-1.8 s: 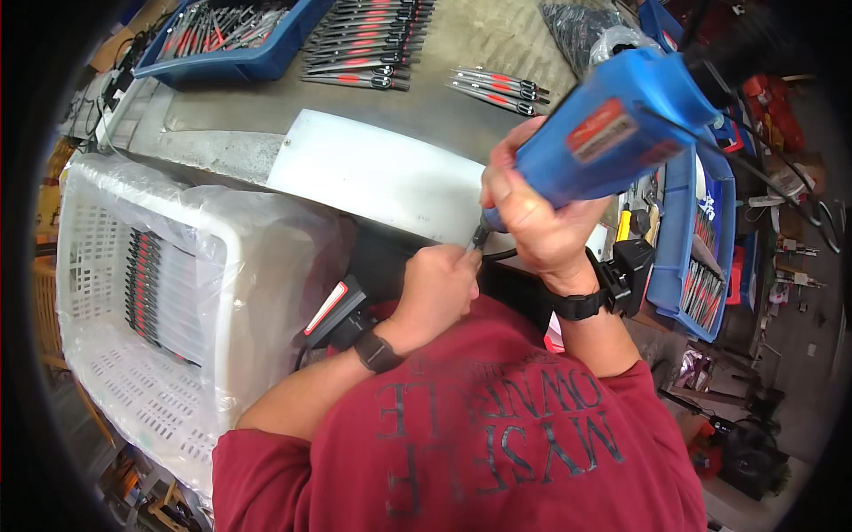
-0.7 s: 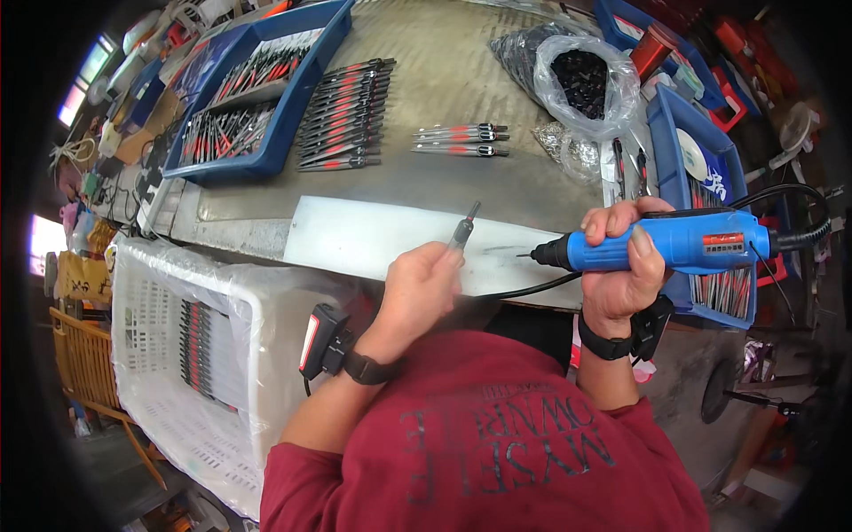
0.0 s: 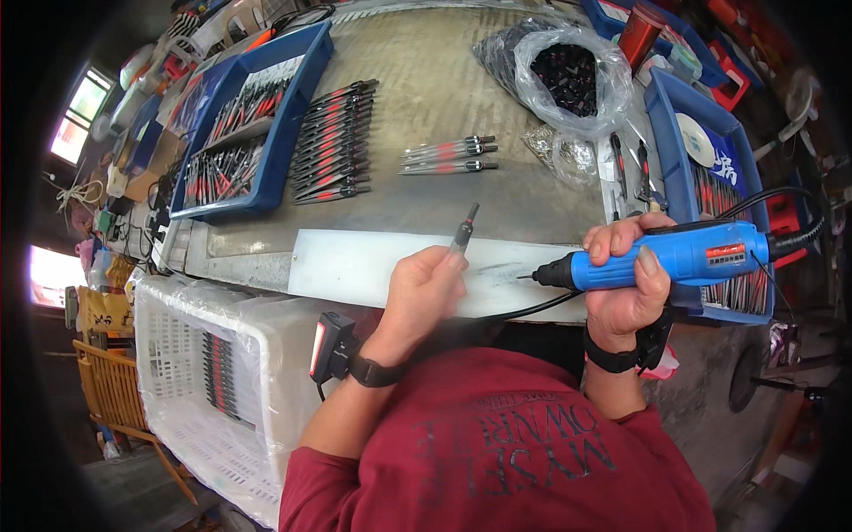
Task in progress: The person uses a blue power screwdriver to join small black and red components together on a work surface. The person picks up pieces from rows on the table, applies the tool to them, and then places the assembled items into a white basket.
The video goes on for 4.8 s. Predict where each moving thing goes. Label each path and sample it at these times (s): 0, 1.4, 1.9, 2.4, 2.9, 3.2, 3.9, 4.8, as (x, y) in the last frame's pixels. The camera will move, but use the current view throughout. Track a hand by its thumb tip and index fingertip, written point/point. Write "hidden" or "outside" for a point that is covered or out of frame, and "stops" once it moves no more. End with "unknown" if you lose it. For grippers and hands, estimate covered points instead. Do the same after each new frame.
metal compass with red grip: (458, 245) (445, 152) (441, 125) (440, 123) (434, 127) stops
left hand: (458, 254)/(468, 272) (447, 160)/(439, 149) (449, 130)/(441, 128) (464, 122)/(457, 113) (563, 310)/(563, 279) (565, 318)/(563, 292) (569, 320)/(563, 296) (566, 314)/(565, 298)
right hand: (641, 261)/(651, 208) (656, 254)/(651, 208) (669, 243)/(658, 199) (681, 249)/(668, 203) (699, 266)/(681, 215) (705, 276)/(687, 219) (708, 281)/(689, 228) unknown

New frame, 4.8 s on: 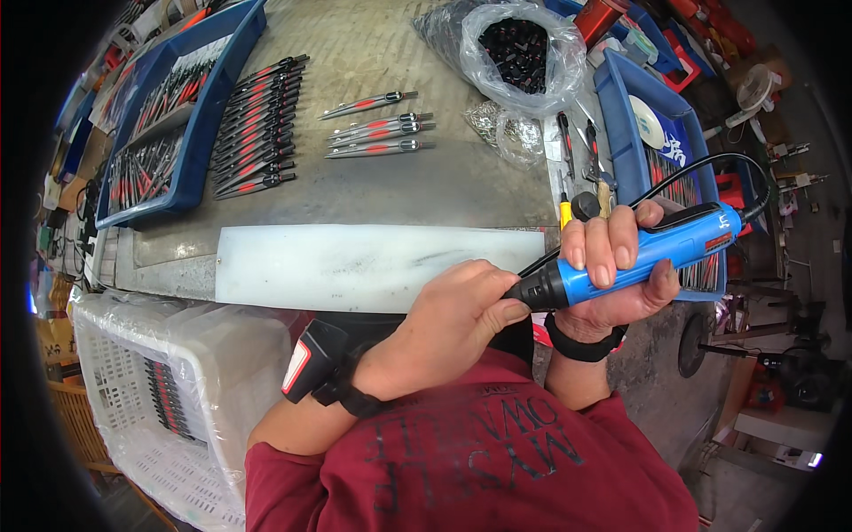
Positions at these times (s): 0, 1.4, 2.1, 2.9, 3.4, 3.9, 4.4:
blue power screwdriver: (635, 253) hidden (618, 240) (609, 239) (579, 251) (526, 255) (502, 261)
metal compass with red grip: (252, 188) (253, 187) (260, 192) (399, 306) (392, 306) stops
left hand: (522, 307)/(519, 290) (255, 191)/(253, 180) (268, 195)/(264, 180) (406, 316)/(406, 319) (400, 311)/(408, 327) (407, 307)/(418, 328) (407, 308)/(417, 330)

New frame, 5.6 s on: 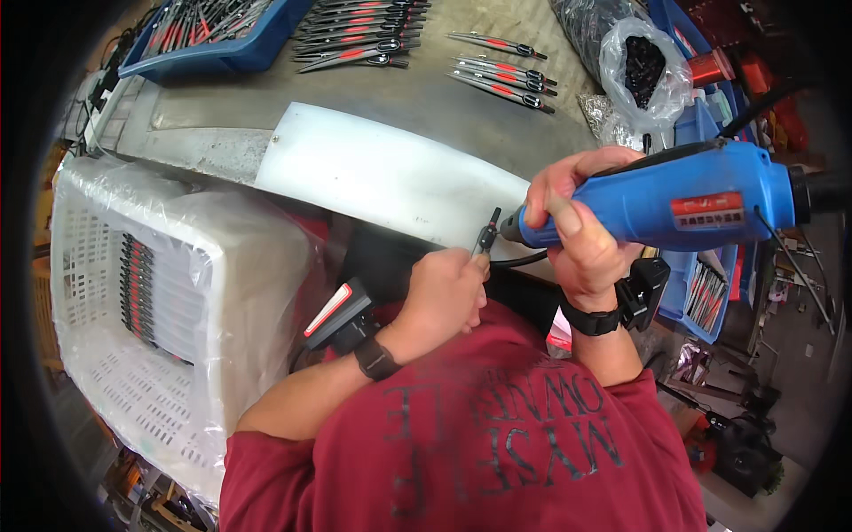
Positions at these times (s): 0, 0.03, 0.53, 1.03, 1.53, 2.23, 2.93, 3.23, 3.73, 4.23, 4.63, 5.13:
blue power screwdriver: (646, 202) (647, 210) (655, 227) (647, 217) (628, 141) (686, 209) (602, 167) (598, 166) (621, 171) stops
metal compass with red grip: (481, 249) (480, 250) (480, 249) (481, 248) (479, 251) (477, 230) (476, 188) (488, 185) (495, 169) (505, 171) (503, 179) (517, 178)
left hand: (482, 257)/(482, 286) (482, 257)/(481, 286) (483, 253)/(485, 279) (481, 256)/(483, 282) (481, 260)/(476, 291) (478, 242)/(479, 263) (483, 206)/(488, 210) (491, 200)/(494, 197) (507, 173)/(510, 160) (514, 178)/(500, 203) (512, 183)/(498, 209) (519, 198)/(504, 201)
right hand: (546, 203)/(579, 155) (544, 206)/(579, 152) (567, 218)/(597, 148) (543, 208)/(585, 148) (495, 171)/(531, 125) (668, 192)/(663, 169) (583, 163)/(608, 140) (585, 161)/(625, 148) (506, 220)/(503, 226) (520, 218)/(520, 227) (525, 223)/(530, 229) (550, 224)/(548, 230)

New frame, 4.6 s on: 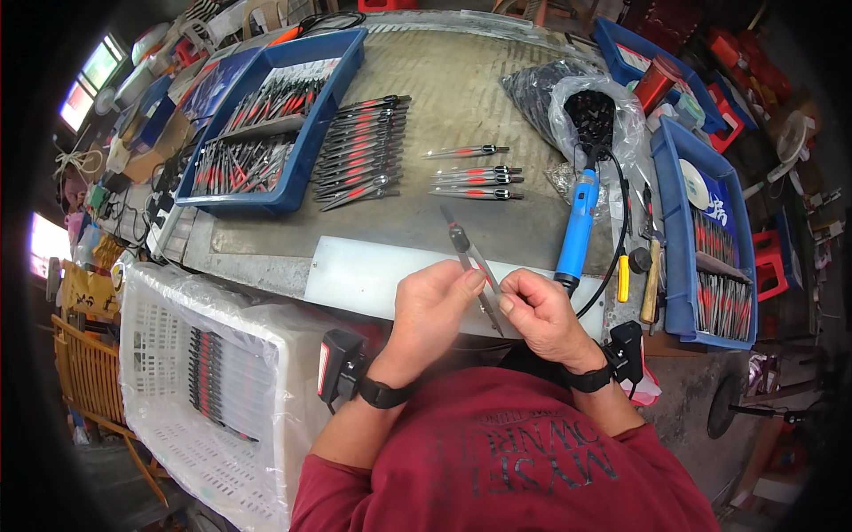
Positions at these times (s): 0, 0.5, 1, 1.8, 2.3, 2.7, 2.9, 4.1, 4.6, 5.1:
blue power screwdriver: (579, 230) (579, 230) (579, 230) (577, 235) (582, 233) (628, 233) (636, 239) (629, 249) (622, 258) (619, 252)
metal compass with red grip: (475, 270) (481, 268) (483, 264) (451, 168) (466, 155) (473, 162) stops
metal compass with red grip: (355, 194) (355, 194) (355, 194) (355, 194) (355, 194) (355, 194) (355, 194) (352, 197) (396, 195) (466, 324)
left hand: (480, 272)/(478, 293) (479, 283)/(476, 287) (484, 277)/(502, 269) (449, 180)/(452, 182) (470, 162)/(468, 154) (475, 162)/(473, 155) (458, 175)/(456, 163) (365, 199)/(359, 185) (393, 206)/(390, 192) (469, 335)/(476, 346)
right hand: (499, 300)/(508, 303) (515, 296)/(520, 300) (507, 298)/(498, 296) (573, 227)/(595, 205) (570, 236)/(609, 200) (613, 241)/(639, 206) (628, 247)/(641, 204) (609, 248)/(624, 212) (592, 264)/(621, 213) (583, 257)/(603, 207)

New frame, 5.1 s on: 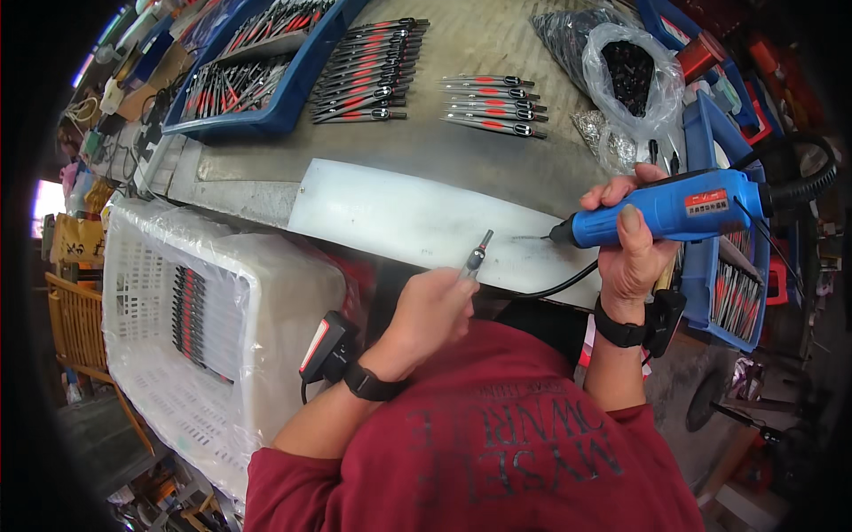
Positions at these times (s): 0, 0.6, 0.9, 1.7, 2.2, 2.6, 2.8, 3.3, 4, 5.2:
blue power screwdriver: (659, 213) (657, 229) (638, 228) (641, 234) (642, 238) (623, 239) (608, 235) (594, 229) (578, 191) (575, 177)
left hand: (469, 282)/(476, 295) (471, 275)/(479, 296) (462, 261)/(473, 293) (462, 266)/(470, 295) (467, 274)/(475, 295) (470, 277)/(476, 298) stops
right hand: (616, 210)/(642, 160) (628, 226)/(643, 169) (605, 232)/(623, 163) unknown

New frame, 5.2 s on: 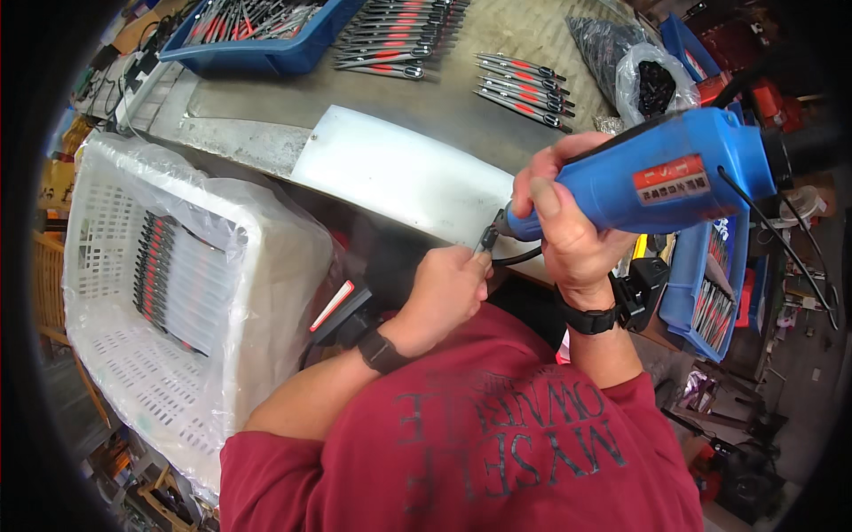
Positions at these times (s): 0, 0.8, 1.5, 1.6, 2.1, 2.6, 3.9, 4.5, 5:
blue power screwdriver: (636, 177) (697, 226) (707, 263) (705, 263) (701, 261) (697, 258) (697, 253) (687, 257) (681, 254)
metal compass with red grip: (481, 249) (487, 244) (521, 112) (518, 119) stops
metal compass with red grip: (385, 69) (385, 69) (385, 69) (385, 69) (385, 69) (389, 67) (486, 161) (499, 252) (499, 256)
left hand: (488, 254)/(486, 278) (485, 250)/(485, 275) (509, 131)/(513, 117) (513, 131)/(519, 116) (514, 128)/(520, 122) (410, 63)/(409, 47) (481, 171)/(480, 154) (497, 265)/(495, 284) (503, 266)/(503, 286)
right hand: (519, 175)/(563, 127) (648, 199)/(674, 164) (701, 253)/(708, 222) (698, 253)/(706, 220) (693, 254)/(703, 219) (694, 253)/(703, 218) (695, 251)/(699, 212) (694, 257)/(701, 213) (688, 255)/(694, 204)

